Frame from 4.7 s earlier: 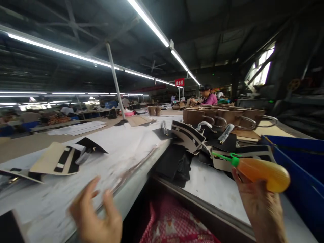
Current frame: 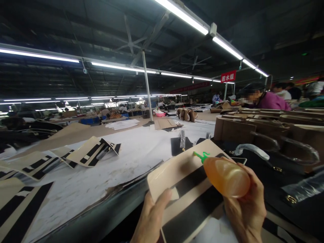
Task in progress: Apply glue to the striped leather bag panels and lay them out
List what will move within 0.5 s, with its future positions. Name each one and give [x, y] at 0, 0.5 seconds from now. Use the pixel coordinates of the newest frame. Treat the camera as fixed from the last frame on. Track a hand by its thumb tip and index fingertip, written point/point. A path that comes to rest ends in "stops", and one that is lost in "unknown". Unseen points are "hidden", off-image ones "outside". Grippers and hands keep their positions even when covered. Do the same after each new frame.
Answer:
beige bag panel with black stripes: [192, 192] [184, 194]
left hand: [168, 186]/[161, 182] [161, 193]/[157, 190]

